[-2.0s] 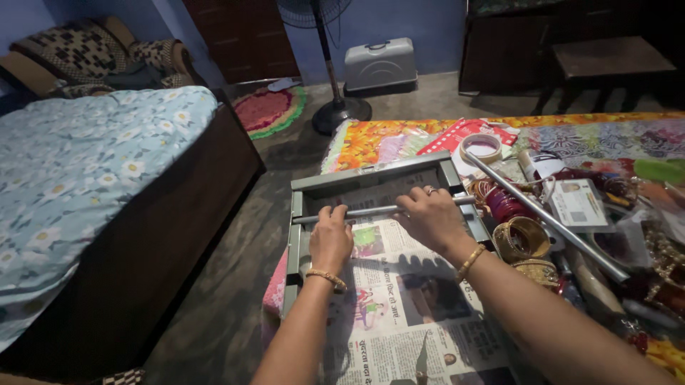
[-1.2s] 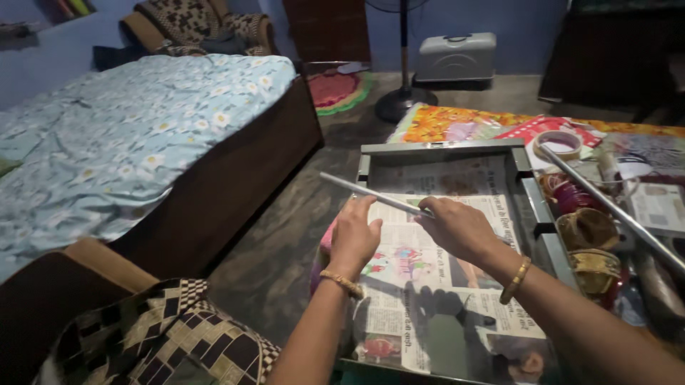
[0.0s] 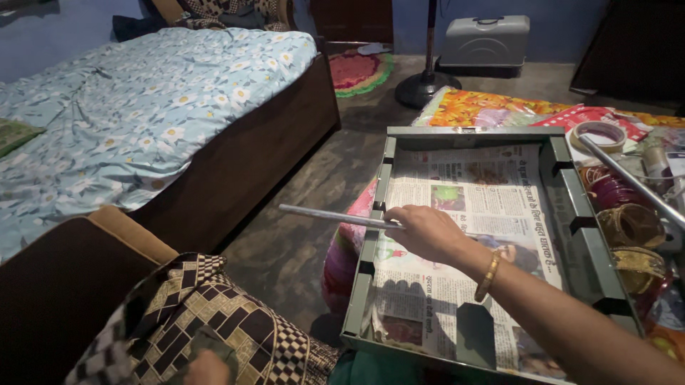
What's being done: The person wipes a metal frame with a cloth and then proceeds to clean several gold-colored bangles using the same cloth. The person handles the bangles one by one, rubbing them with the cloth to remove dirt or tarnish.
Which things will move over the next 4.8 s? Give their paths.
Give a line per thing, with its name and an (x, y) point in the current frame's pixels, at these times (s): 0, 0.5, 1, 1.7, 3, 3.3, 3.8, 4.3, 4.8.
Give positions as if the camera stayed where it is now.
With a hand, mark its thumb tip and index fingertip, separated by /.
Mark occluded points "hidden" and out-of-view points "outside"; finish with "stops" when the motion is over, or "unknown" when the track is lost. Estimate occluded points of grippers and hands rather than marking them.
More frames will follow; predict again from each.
silver metal rod: (380, 224) (383, 224) (391, 206) (465, 176) (465, 171) (473, 171) stops
dark olive-green cloth: (212, 351) (233, 323) (248, 250) (382, 146) (385, 190) (400, 191) (425, 201) (426, 202) (396, 220)
wide gold bangle: (632, 227) (632, 227) (632, 227) (632, 227) (632, 227) (632, 227) (619, 198) (605, 166) (482, 215)
left hand: (218, 356)/(207, 353) (237, 308)/(228, 298) (232, 222)/(214, 208) (374, 103)/(362, 75) (367, 155)/(352, 139) (393, 157)/(383, 136) (444, 170)/(444, 150) (448, 161)/(449, 150) (474, 177)/(463, 164)
right hand: (388, 234)/(388, 222) (392, 234)/(390, 222) (402, 218)/(404, 205) (468, 186)/(469, 175) (486, 184)/(479, 163) (487, 191)/(489, 159) (588, 189)/(610, 183) (606, 165)/(617, 138) (483, 179)/(468, 191)

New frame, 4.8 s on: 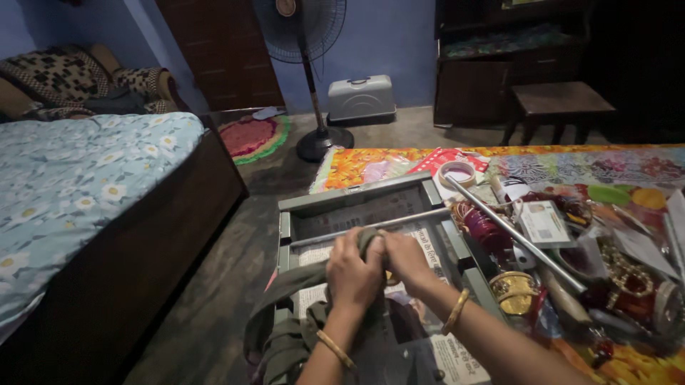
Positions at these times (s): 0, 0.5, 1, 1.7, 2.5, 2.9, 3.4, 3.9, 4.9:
left hand: (374, 241)/(362, 228) (368, 251)/(357, 247) (391, 267)/(389, 242) (391, 274)/(395, 247) (367, 252)/(360, 242) (362, 254)/(358, 235) (362, 252)/(357, 237) (378, 265)/(380, 236) (360, 248)/(353, 232)
right hand: (385, 235)/(376, 249) (400, 226)/(392, 245) (397, 226)/(389, 254) (411, 225)/(396, 253) (401, 224)/(392, 247) (376, 243)/(381, 263) (392, 226)/(391, 254) (402, 223)/(395, 253) (392, 238)/(389, 252)

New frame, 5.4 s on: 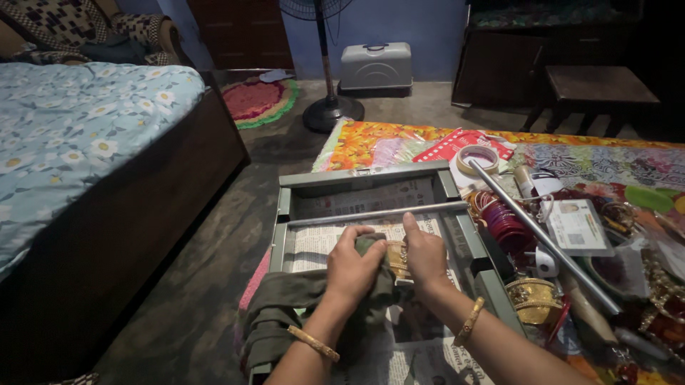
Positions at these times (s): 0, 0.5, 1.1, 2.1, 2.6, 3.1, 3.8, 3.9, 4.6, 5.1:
wide gold bangle: (398, 260) (401, 253) (405, 253) (404, 258) (404, 262) (395, 259) (381, 255) (380, 253) (396, 258) (403, 260)
left hand: (383, 241)/(373, 230) (391, 247)/(390, 235) (393, 258)/(394, 248) (395, 273)/(402, 259) (392, 263)/(401, 249) (399, 266)/(405, 253) (360, 235)/(358, 228) (356, 233)/(354, 226) (373, 246)/(376, 233) (386, 261)/(391, 246)
right hand: (410, 216)/(405, 249) (417, 211)/(410, 245) (416, 210)/(411, 243) (413, 214)/(408, 249) (412, 214)/(405, 249) (412, 214)/(405, 250) (387, 231)/(385, 251) (378, 249)/(373, 260) (406, 215)/(407, 248) (409, 215)/(411, 248)

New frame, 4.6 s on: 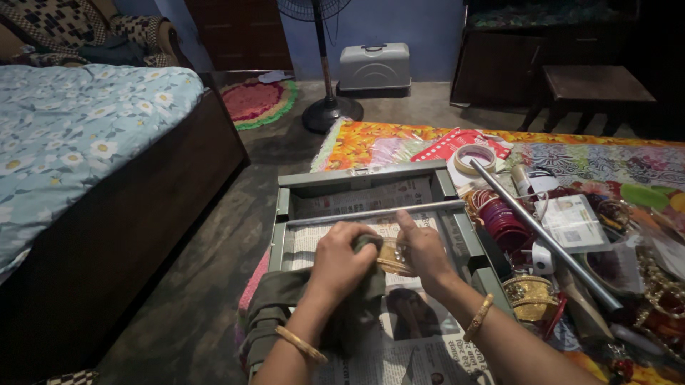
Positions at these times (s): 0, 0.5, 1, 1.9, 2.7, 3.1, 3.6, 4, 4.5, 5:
wide gold bangle: (394, 258) (401, 259) (403, 257) (400, 259) (374, 262) (394, 254) (401, 251) (404, 255) (403, 252) (404, 248)
left hand: (371, 245)/(374, 233) (384, 260)/(389, 245) (389, 266)/(393, 254) (386, 262)/(391, 247) (353, 243)/(354, 235) (373, 249)/(374, 235) (375, 257)/(377, 242) (391, 262)/(393, 246) (388, 261)/(391, 247) (376, 253)/(377, 238)
right hand: (405, 215)/(405, 248) (407, 215)/(409, 248) (410, 215)/(413, 247) (405, 215)/(403, 249) (377, 250)/(377, 264) (400, 221)/(398, 243) (420, 207)/(422, 239) (408, 211)/(411, 245) (414, 209)/(422, 243) (423, 207)/(420, 234)

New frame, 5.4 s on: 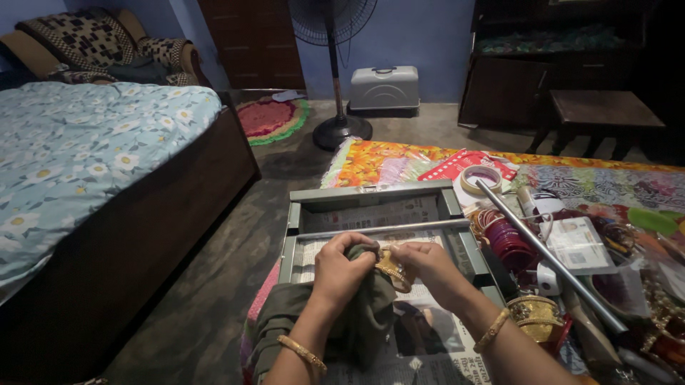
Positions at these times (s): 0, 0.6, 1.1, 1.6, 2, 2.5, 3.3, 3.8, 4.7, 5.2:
wide gold bangle: (393, 268) (400, 269) (411, 265) (416, 268) (399, 272) (393, 268) (409, 270) (413, 272) (399, 271) (397, 270)
left hand: (370, 253)/(369, 244) (378, 257)/(377, 244) (381, 264)/(382, 249) (397, 276)/(401, 261) (377, 261)/(377, 246) (371, 255)/(370, 243) (382, 270)/(384, 257) (400, 278)/(403, 264) (382, 265)/(385, 251) (374, 263)/(377, 252)
right hand: (397, 246)/(392, 263) (414, 259)/(409, 262) (422, 230)/(421, 242) (416, 232)/(413, 244) (396, 244)/(393, 262) (402, 261)/(395, 264) (423, 227)/(419, 255) (415, 230)/(416, 260) (403, 257)/(392, 264) (410, 252)/(397, 263)

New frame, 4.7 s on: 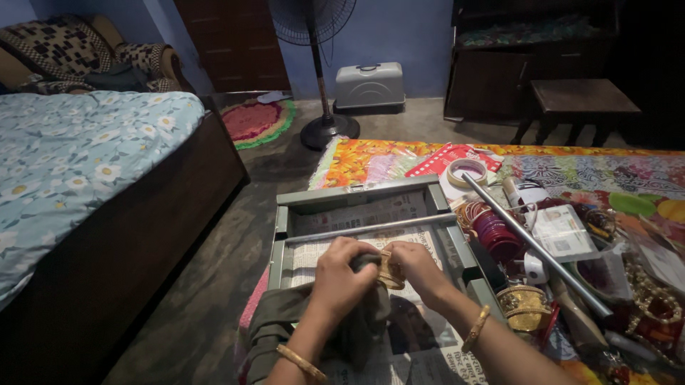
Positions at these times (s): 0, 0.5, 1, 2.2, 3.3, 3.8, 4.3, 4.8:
left hand: (372, 265)/(374, 251) (364, 263)/(367, 252) (386, 281)/(386, 263) (378, 281)/(380, 268) (378, 272)/(371, 257) (377, 284)/(376, 258) (367, 277)/(373, 259) (369, 272)/(372, 253)
right hand: (394, 255)/(383, 263) (401, 250)/(388, 261) (392, 253)/(386, 266) (396, 263)/(389, 275) (396, 260)/(391, 271) (400, 260)/(392, 268) (396, 259)/(393, 271) (401, 255)/(401, 269)

